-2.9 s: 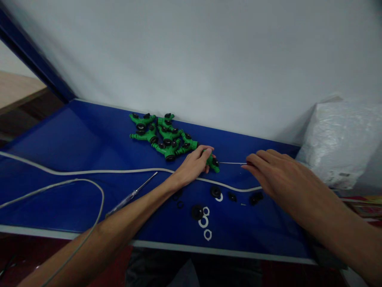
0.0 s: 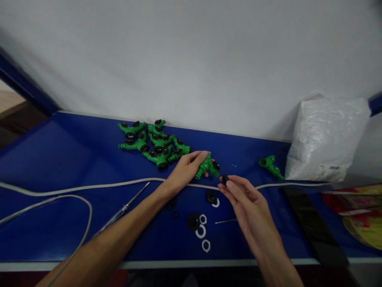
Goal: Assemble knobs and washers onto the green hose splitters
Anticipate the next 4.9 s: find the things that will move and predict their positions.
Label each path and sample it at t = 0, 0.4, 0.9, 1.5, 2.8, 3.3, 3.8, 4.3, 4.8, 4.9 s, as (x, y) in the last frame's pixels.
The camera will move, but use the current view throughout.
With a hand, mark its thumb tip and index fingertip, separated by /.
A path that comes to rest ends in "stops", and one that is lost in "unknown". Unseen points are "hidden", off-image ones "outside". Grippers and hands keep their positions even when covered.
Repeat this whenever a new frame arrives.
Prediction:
green hose splitter: (207, 166) (207, 168) (207, 166) (206, 167) (206, 167) (206, 164) (206, 163) (203, 159) stops
small black valve knob: (224, 180) (214, 166) (211, 167) (211, 170) hidden hidden hidden hidden (205, 166) (208, 166)
left hand: (209, 152)/(214, 155) (211, 155)/(216, 156) (211, 155)/(215, 153) (212, 156)/(215, 154) (207, 152)/(218, 157) (205, 151)/(215, 152) (204, 152)/(213, 152) (199, 149)/(209, 147) stops
right hand: (229, 182)/(228, 179) (213, 170)/(217, 166) (210, 172)/(215, 170) (209, 174)/(212, 172) (208, 176)/(200, 176) (203, 175)/(202, 179) (201, 174)/(202, 185) (199, 171)/(200, 179) (205, 171)/(204, 167) (206, 170)/(207, 166)

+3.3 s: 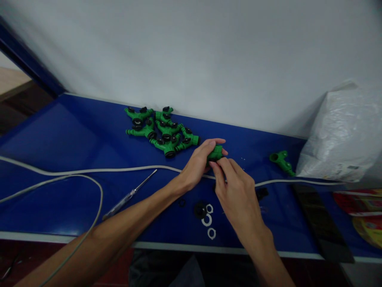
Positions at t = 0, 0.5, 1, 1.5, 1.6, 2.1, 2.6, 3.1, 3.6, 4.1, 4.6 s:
small black valve knob: hidden hidden hidden (219, 156) (221, 156) (220, 161) (216, 157) (213, 159) (210, 160) hidden hidden
left hand: (216, 140)/(226, 143) (215, 141)/(224, 142) (210, 138)/(220, 137) (210, 137)/(220, 136) (209, 136)/(219, 136) (210, 134)/(221, 136) (212, 135)/(221, 138) (211, 138)/(222, 139) (213, 138)/(220, 142) (214, 139)/(222, 144) (212, 141)/(221, 144)
right hand: (213, 165)/(211, 169) (211, 164)/(212, 175) (209, 161)/(210, 169) (216, 161)/(215, 156) (218, 160)/(218, 156) (223, 161)/(217, 157) (212, 161)/(215, 161) (211, 164)/(211, 165) (214, 164)/(203, 161) (212, 166)/(212, 174) (211, 162)/(210, 177)

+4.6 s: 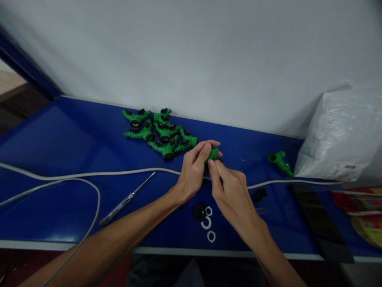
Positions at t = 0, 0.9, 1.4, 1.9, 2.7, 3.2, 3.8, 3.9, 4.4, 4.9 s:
green hose splitter: (213, 154) (209, 151) (208, 147) (208, 151) (209, 158) (210, 159) stops
red and blue handled screwdriver: (258, 210) (258, 210) (259, 218) (281, 214) (248, 185) (246, 184) (240, 184) (240, 184) (230, 187) (229, 187)
small black valve knob: hidden (203, 151) (204, 151) (204, 152) (207, 159) stops
left hand: (210, 143)/(220, 145) (208, 133)/(218, 140) (212, 145)/(214, 135) (213, 141)/(216, 136) (208, 145)/(214, 150) (208, 145)/(216, 151) stops
right hand: (210, 164)/(209, 179) (264, 220)/(248, 205) (280, 226)/(253, 210) (293, 232)/(274, 213) (250, 177)/(242, 167) (248, 178)/(240, 166) (264, 181)/(233, 167) (260, 178)/(233, 168) (255, 172)/(235, 171) (250, 171)/(234, 172)

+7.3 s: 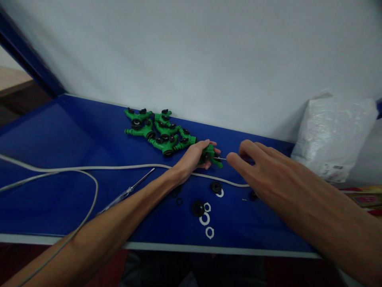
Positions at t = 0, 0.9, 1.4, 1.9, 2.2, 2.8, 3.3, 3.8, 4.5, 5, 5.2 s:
red and blue handled screwdriver: (226, 159) (228, 162) (234, 163) (228, 163) (222, 162) (237, 163) (224, 160) (230, 160) (224, 161) (226, 161) (229, 163)
right hand: (250, 164)/(229, 163) (250, 167)/(230, 168) (235, 165)/(237, 172) (254, 171)/(229, 165) (240, 167)/(227, 172) (232, 166)/(237, 169) (248, 163)/(227, 157) (247, 167)/(228, 164) (248, 169)/(223, 162) (247, 167)/(223, 168) (236, 165)/(226, 170)

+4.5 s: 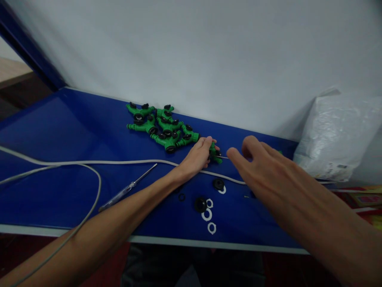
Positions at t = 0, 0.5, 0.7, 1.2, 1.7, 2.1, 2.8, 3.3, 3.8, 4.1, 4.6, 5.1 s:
green hose splitter: (214, 153) (213, 153) (213, 153) (214, 153) (214, 153) (214, 153) (215, 153) (214, 152) (219, 151) (224, 147) (228, 153) (223, 154)
red and blue handled screwdriver: (227, 158) (230, 158) (232, 159) (235, 158) (233, 158) (233, 157) (257, 178) (246, 206) (250, 206) stops
left hand: (212, 136)/(217, 144) (212, 137)/(217, 144) (211, 138)/(217, 144) (212, 137)/(217, 143) (213, 136)/(216, 144) (212, 136)/(216, 144) (215, 136)/(217, 145) (222, 144)/(218, 143) (226, 142)/(223, 142) (229, 136)/(232, 141) (214, 143)/(210, 148) (181, 183)/(179, 186)
right hand: (253, 166)/(227, 159) (252, 164)/(227, 165) (241, 162)/(230, 166) (247, 166)/(241, 170) (256, 167)/(233, 162) (251, 162)/(239, 166) (257, 187)/(252, 180) (253, 213)/(246, 204) (243, 198)/(241, 185) (214, 152)/(218, 131) (221, 144)/(220, 144) (225, 145)/(228, 149)

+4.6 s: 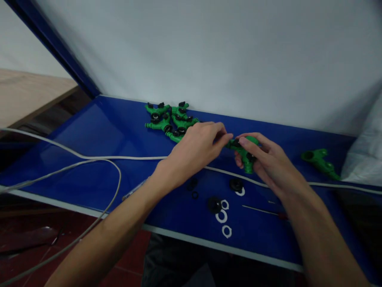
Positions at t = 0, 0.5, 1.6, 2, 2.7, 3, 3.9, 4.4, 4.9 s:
green hose splitter: (247, 150) (240, 151) (243, 155) (246, 155) (245, 153) (248, 151) (246, 145) (244, 145) (258, 140)
black rubber O-ring: hidden (195, 180) (241, 134) (246, 133) (243, 135) (245, 134) (245, 135) (244, 138) (273, 125)
left hand: (229, 138)/(225, 144) (194, 180)/(191, 183) (246, 133)/(242, 137) (250, 130)/(243, 137) (245, 132)/(241, 140) (250, 130)/(246, 135) (246, 130)/(256, 137) (249, 127)/(256, 138) (244, 137)/(244, 134)
right hand: (237, 139)/(237, 140) (241, 141)/(246, 145) (246, 133)/(226, 142) (247, 132)/(230, 141) (246, 135)/(229, 139) (248, 136)/(230, 142) (248, 135)/(233, 134) (247, 137)/(234, 136) (277, 121)/(259, 129)

